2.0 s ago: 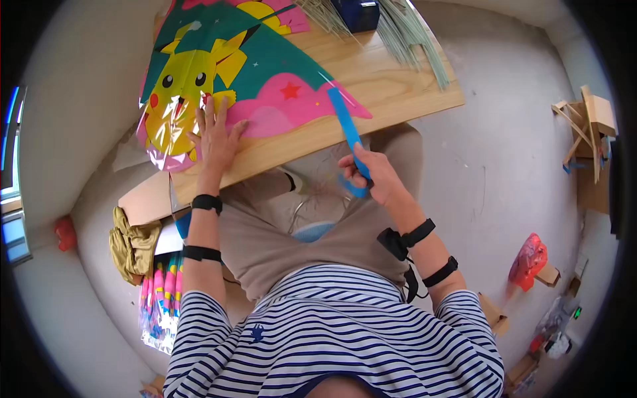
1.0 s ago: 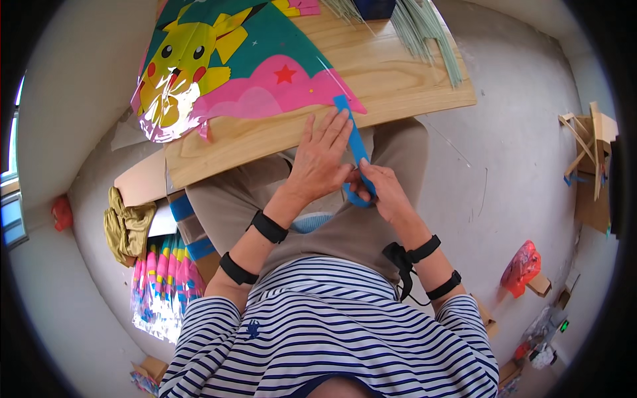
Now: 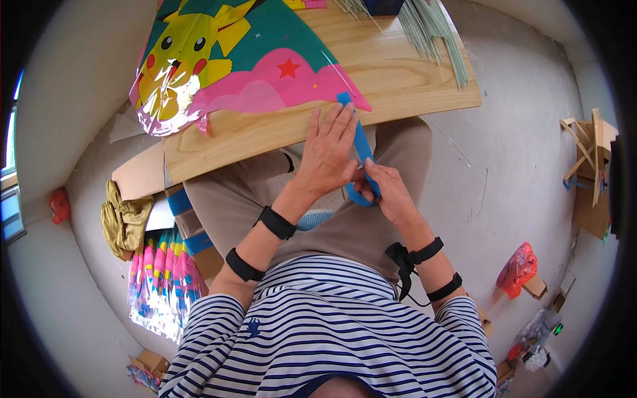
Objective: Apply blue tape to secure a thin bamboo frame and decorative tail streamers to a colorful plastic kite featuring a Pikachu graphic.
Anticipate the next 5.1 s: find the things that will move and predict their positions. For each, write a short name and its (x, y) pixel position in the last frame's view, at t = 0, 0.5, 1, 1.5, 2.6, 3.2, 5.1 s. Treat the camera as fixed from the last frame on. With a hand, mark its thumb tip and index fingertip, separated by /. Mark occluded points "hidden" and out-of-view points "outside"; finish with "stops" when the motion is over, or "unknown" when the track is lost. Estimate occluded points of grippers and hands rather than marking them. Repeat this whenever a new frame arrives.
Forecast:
narrow blue streamer: (362, 147) (365, 150) (357, 131) (345, 102) (344, 102) (345, 100) (338, 102)
right hand: (368, 160)/(354, 178) (371, 159)/(356, 179) (378, 139)/(387, 130) outside (404, 5)/(401, 10) (401, 19)/(403, 23) (343, 88)/(339, 87)

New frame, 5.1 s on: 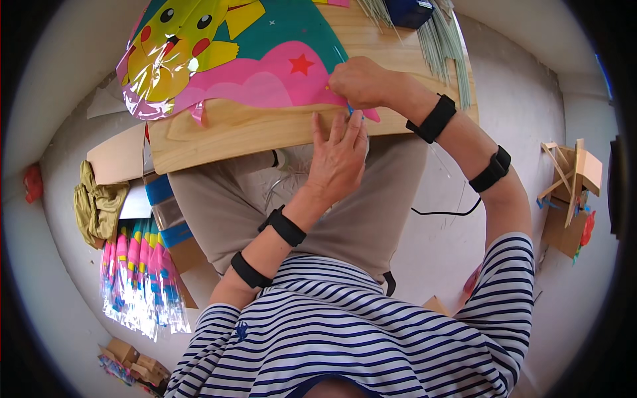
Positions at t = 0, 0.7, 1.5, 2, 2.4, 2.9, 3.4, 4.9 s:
Pikachu plastic kite: (234, 38) (234, 38) (236, 30) (254, 16) (257, 24) (255, 25) (253, 25) (270, 30)
narrow blue streamer: (350, 109) (353, 107) (354, 107) (411, 99) stops
left hand: (357, 160)/(361, 124) (357, 161)/(362, 122) (358, 160)/(363, 122) (200, 125)/(186, 100) (202, 139)/(188, 120) (217, 135)/(212, 126) (211, 133)/(213, 125) (246, 104)/(229, 74)
right hand: (351, 93)/(347, 91) (357, 75)/(364, 65) (353, 95)/(367, 88) (443, 9)/(442, 8) (299, 94)/(289, 86) (282, 111)/(271, 100) (266, 113)/(263, 109) (316, 112)/(313, 90)

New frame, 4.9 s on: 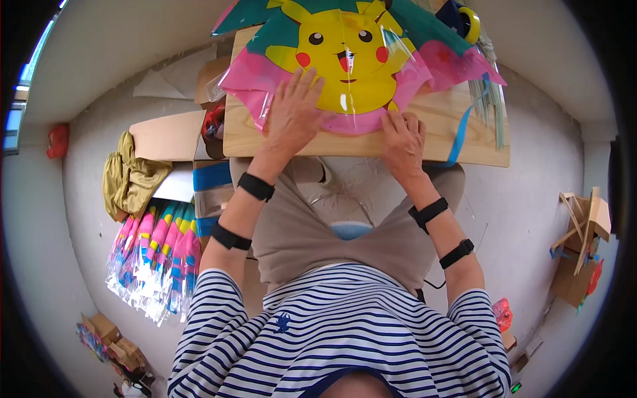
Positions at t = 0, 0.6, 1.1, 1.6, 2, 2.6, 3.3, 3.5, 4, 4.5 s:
wide blue streamer: hidden hidden hidden hidden (247, 156) (146, 165) (194, 120) (279, 146) (377, 179) (389, 162)
left hand: (330, 112)/(321, 82) (250, 138)/(243, 126) (234, 186)/(236, 188) (240, 156)/(242, 155) (238, 155)/(241, 151) (130, 163)/(128, 161) (170, 132)/(160, 107) (258, 129)/(245, 98) (387, 157)/(384, 136) (372, 138)/(366, 111)
right hand: (386, 133)/(387, 113) (389, 135)/(393, 128) (351, 175)/(360, 180) (352, 185)/(359, 188) (353, 187)/(359, 189) (335, 185)/(342, 186) (207, 165)/(205, 128) (304, 178)/(298, 171) (384, 194)/(375, 182) (405, 187)/(396, 193)

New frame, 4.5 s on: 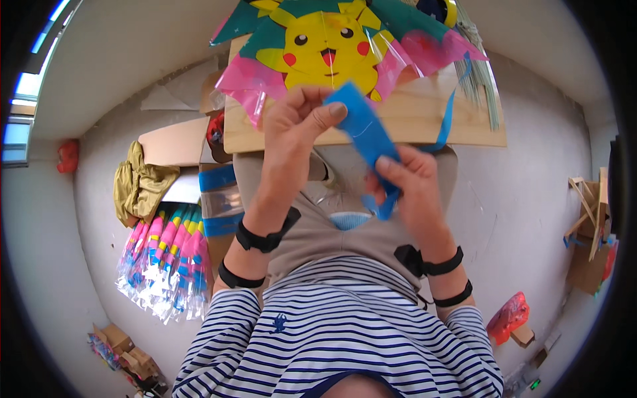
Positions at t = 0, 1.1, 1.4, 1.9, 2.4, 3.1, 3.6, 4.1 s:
wide blue streamer: (366, 134) (349, 172) (373, 151) (351, 153) (347, 154) (346, 165) (386, 163) (363, 168)
left hand: (344, 112)/(340, 91) (332, 166)/(343, 147) (324, 162)/(328, 125) (325, 133)/(323, 113) (348, 149)/(340, 131) (343, 148)/(329, 134) (356, 208)/(364, 193) (272, 214)/(276, 202)
right hand: (385, 158)/(378, 165) (353, 163)/(354, 160) (379, 162)/(374, 167) (372, 180)/(368, 186) (343, 172)/(349, 167) (339, 173)/(344, 174) (408, 115)/(400, 118) (462, 115)/(462, 111)

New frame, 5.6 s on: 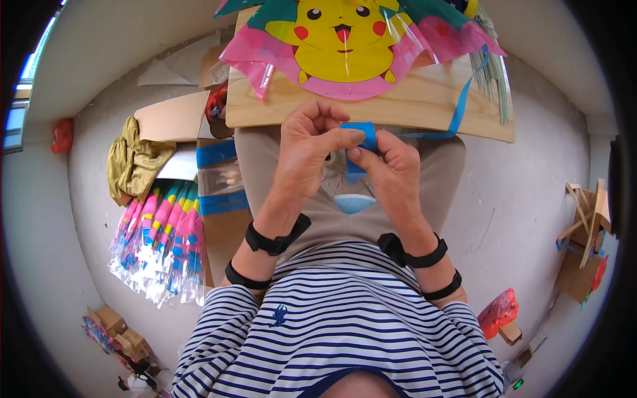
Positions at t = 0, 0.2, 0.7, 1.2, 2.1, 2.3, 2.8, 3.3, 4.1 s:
wide blue streamer: (358, 142) (356, 143) (353, 155) (353, 144) (361, 149) (346, 159) (339, 154) (362, 147) (369, 166)
left hand: (354, 135)/(346, 115) (358, 139)/(355, 115) (350, 133)/(343, 126) (344, 134)/(337, 117) (356, 142)/(350, 115) (355, 142)/(344, 121) (353, 137)/(347, 114) (346, 130)/(349, 110) (345, 148)/(351, 156)
right hand: (352, 150)/(355, 147) (351, 152)/(355, 153) (350, 160)/(352, 163) (350, 154)/(361, 160) (355, 164)/(364, 169) (350, 167)/(360, 164) (349, 163)/(358, 152) (394, 134)/(387, 134) (389, 129)/(387, 148)

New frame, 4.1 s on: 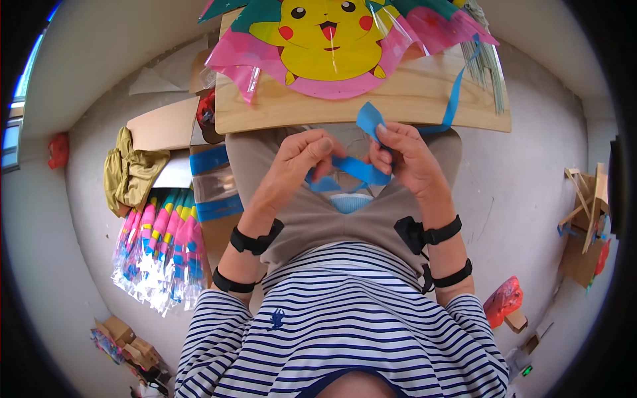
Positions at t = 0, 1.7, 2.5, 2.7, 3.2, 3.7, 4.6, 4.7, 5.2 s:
Pikachu plastic kite: (338, 32) (338, 32) (338, 32) (338, 32) (338, 32) (341, 9) stops
wide blue streamer: (360, 167) (335, 135) (338, 137) (339, 137) (339, 142) (347, 140) stops
left hand: (335, 150)/(342, 157) (326, 127)/(333, 107) (331, 125)/(333, 105) (332, 126)/(333, 105) (328, 131)/(331, 106) (327, 133)/(331, 109) stops
right hand: (379, 128)/(378, 147) (330, 141)/(326, 141) (330, 139)/(327, 141) (332, 142)/(328, 144) (439, 78)/(439, 77) (482, 29)/(481, 31) (464, 16)/(466, 20) (468, 17)/(469, 21) (478, 40)/(470, 43)

